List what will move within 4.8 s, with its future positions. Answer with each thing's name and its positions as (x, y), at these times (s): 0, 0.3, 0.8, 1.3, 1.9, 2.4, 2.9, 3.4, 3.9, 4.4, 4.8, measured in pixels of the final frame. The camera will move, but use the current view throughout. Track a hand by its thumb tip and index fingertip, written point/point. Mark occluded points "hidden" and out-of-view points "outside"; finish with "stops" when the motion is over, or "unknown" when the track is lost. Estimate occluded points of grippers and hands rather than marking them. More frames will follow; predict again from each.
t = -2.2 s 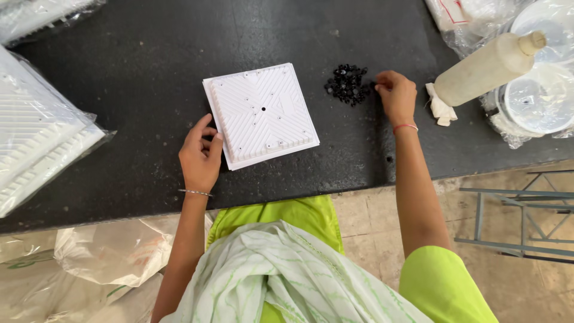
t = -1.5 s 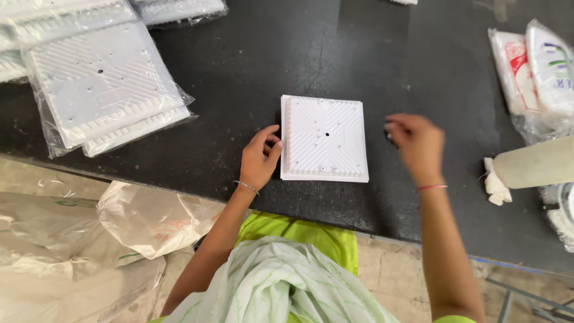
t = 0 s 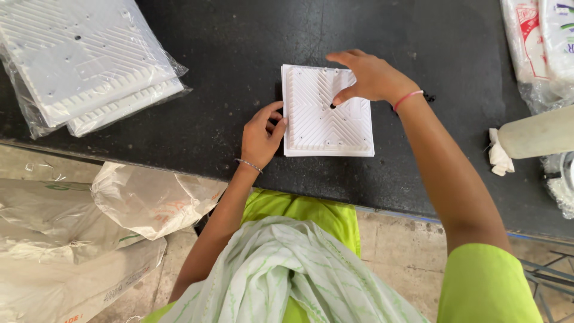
white square ribbed housing: (330, 109) (330, 109) (330, 109) (302, 108) (341, 128) (335, 103) (312, 142) (287, 153) (300, 150) (316, 140) (311, 138)
small black grommet: (333, 106) (328, 106) (320, 105) (310, 105) (346, 119) (332, 109) (312, 132) (287, 148) (297, 145) (313, 135) (308, 133)
left hand: (286, 122)/(282, 103) (285, 118)/(281, 99) (269, 102)/(265, 83) (272, 123)/(269, 113) (316, 138)/(287, 112) (258, 88)/(282, 68) (245, 123)/(251, 85) (208, 136)/(229, 104) (223, 139)/(244, 106) (245, 126)/(270, 104) (247, 127)/(261, 100)
right hand: (336, 107)/(330, 57) (335, 106)/(324, 56) (317, 94)/(302, 44) (363, 101)/(372, 90) (390, 126)/(390, 117) (428, 94)/(398, 54) (407, 123)/(394, 85) (391, 140)/(360, 103) (395, 138)/(367, 103) (415, 132)/(388, 96) (413, 127)/(387, 89)

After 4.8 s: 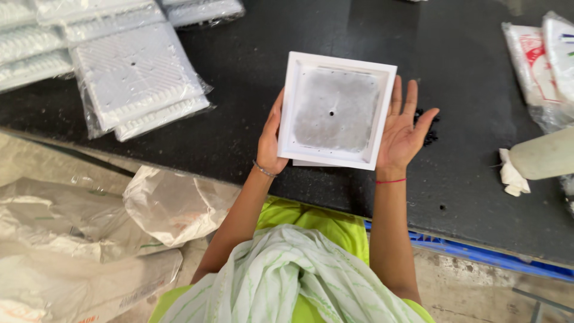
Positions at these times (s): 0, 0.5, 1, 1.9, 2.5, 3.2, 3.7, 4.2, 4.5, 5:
white square ribbed housing: (335, 111) (316, 85) (378, 51) (388, 42) stops
white square ribbed housing: (312, 163) (312, 163) (312, 163) (312, 163) (312, 163) (312, 163) (328, 126) stops
small black grommet: (332, 114) (317, 88) (336, 76) (387, 43) stops
left hand: (275, 109)/(289, 88) (271, 98)/(269, 78) (282, 138)/(249, 107) (275, 68)/(297, 58) (293, 80)/(321, 72) (294, 83)/(287, 67) (244, 122)/(241, 115) (309, 198)/(298, 184) (308, 145)/(280, 112) (278, 143)/(250, 112)
right hand: (439, 112)/(411, 79) (364, 123)/(349, 117) (404, 72)/(391, 70) (313, 146)/(312, 108) (306, 178)/(290, 142) (254, 202)/(265, 154) (328, 175)/(330, 160) (319, 173)/(320, 158) (321, 172)/(322, 158) (329, 161)/(321, 152)

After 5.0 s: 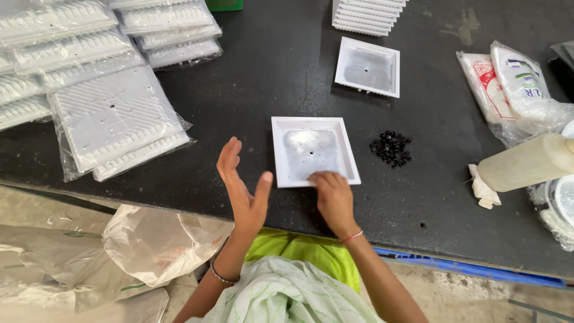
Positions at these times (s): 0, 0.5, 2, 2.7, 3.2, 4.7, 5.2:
white square ribbed housing: (313, 152) (317, 135) (285, 161) (275, 159) (265, 155) (250, 154) (246, 156)
left hand: (269, 174)/(238, 145) (236, 150)/(257, 140) (250, 175)/(250, 163) (244, 173)/(246, 163) (238, 169)/(242, 160) (232, 168)/(233, 157) (229, 169)/(230, 159)
right hand: (320, 186)/(311, 178) (365, 150)/(358, 141) (395, 144)/(416, 130) (349, 144)/(355, 144) (346, 141)/(349, 140) (267, 156)/(263, 149) (263, 156)/(260, 144)

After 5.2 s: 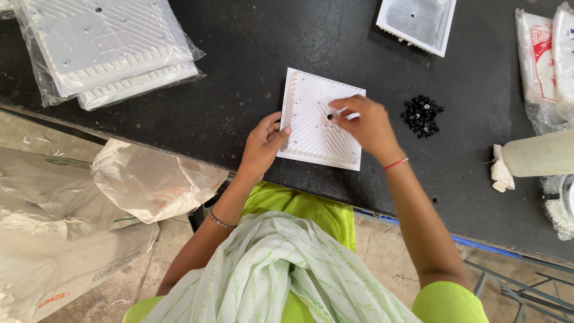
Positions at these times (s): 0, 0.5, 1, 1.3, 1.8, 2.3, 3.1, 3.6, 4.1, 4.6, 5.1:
white square ribbed housing: (324, 119) (324, 120) (326, 108) (332, 122) (377, 144) (415, 24) outside outside (426, 26) stops
white square ribbed housing: (102, 23) (102, 23) (102, 23) (102, 23) (102, 23) (102, 23) (102, 23) (102, 23) (102, 23) (170, 42) (331, 103)
clear plastic bag: (102, 26) (102, 26) (102, 26) (102, 26) (102, 26) (102, 26) (102, 26) (102, 26) (102, 26) (170, 43) (333, 101)
small black grommet: (330, 117) (328, 117) (333, 119) (335, 120) (364, 159) (390, 83) outside (420, 9) (418, 24) stops
left hand: (288, 129)/(285, 114) (292, 135)/(286, 116) (296, 125)/(288, 105) (300, 140)/(291, 115) (313, 153)/(314, 124) (285, 121)/(268, 91) (284, 105)/(282, 95) (290, 111)/(291, 105) (67, 31)/outside (117, 69)/(72, 43) (295, 136)/(269, 83)
right hand: (334, 119)/(332, 105) (332, 123)/(318, 72) (330, 113)/(323, 64) (345, 109)/(353, 63) (412, 140)/(400, 128) (437, 57)/(439, 42) (417, 10)/(413, 4) (414, 19)/(412, 18) (221, 44)/(216, 30) (236, 92)/(234, 72) (350, 153)/(374, 133)

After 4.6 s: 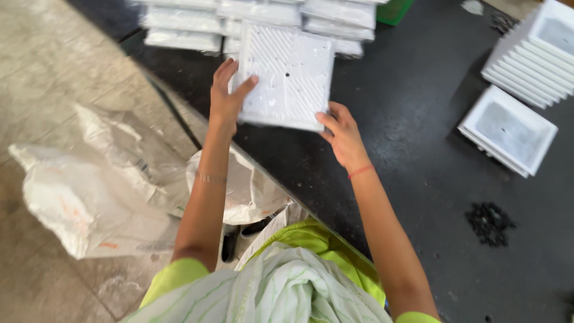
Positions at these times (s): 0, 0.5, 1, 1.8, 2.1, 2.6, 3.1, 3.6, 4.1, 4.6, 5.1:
white square ribbed housing: (286, 77) (387, 157) (377, 166) (375, 158) (370, 154) (368, 149) (367, 158) (370, 161) (371, 189) (384, 194) (390, 197)
white square ribbed housing: hidden hidden (404, 165) (404, 158) (395, 151) (393, 148) (392, 166) (402, 168) hidden hidden hidden
clear plastic bag: (286, 77) (390, 155) (383, 167) (380, 161) (376, 157) (377, 152) (374, 160) (393, 162) (393, 199) (392, 200) (402, 205)
left hand: (259, 72)/(243, 53) (350, 158)/(344, 117) (388, 145)/(382, 106) (386, 158)/(393, 140) (380, 148)/(381, 141) (351, 123)/(351, 119) (389, 145)/(389, 136) (400, 113)/(396, 112) (454, 187)/(456, 184) (456, 239)/(473, 229) (371, 164)/(368, 166)
right hand: (319, 114)/(322, 103) (391, 197)/(418, 187) (348, 210)/(378, 211) (400, 163)/(405, 144) (394, 148)/(396, 140) (429, 158)/(428, 155) (403, 154)/(411, 147) (473, 173)/(479, 171) (412, 229)/(451, 193) (430, 234)/(431, 222) (429, 227)/(428, 225)

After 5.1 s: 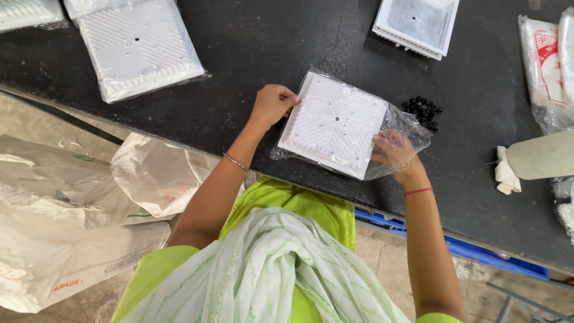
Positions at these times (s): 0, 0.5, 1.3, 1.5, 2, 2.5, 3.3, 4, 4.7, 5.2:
white square ribbed housing: (335, 122) (340, 124) (335, 93) (320, 97) (302, 95) (292, 75) (301, 57) (320, 50) (322, 109) (334, 114)
clear plastic bag: (346, 126) (261, 103) hidden hidden hidden hidden hidden hidden hidden hidden
left hand: (301, 95)/(299, 98) (223, 59)/(222, 60) (130, 147)/(128, 137) (169, 132)/(157, 118) (176, 149)/(174, 149) (219, 104)/(222, 94) (278, 50)/(254, 37) (235, 12)/(269, 3) (276, 104)/(283, 66) (299, 110)/(307, 86)
right hand: (376, 138)/(375, 136) (383, 139)/(381, 138) (371, 108)/(367, 107) (357, 108)/(354, 110) (343, 105)/(340, 106) (331, 81)/(328, 83) (336, 64)/(329, 71) (362, 70)/(374, 56) (357, 120)/(380, 104) (373, 137)/(370, 127)

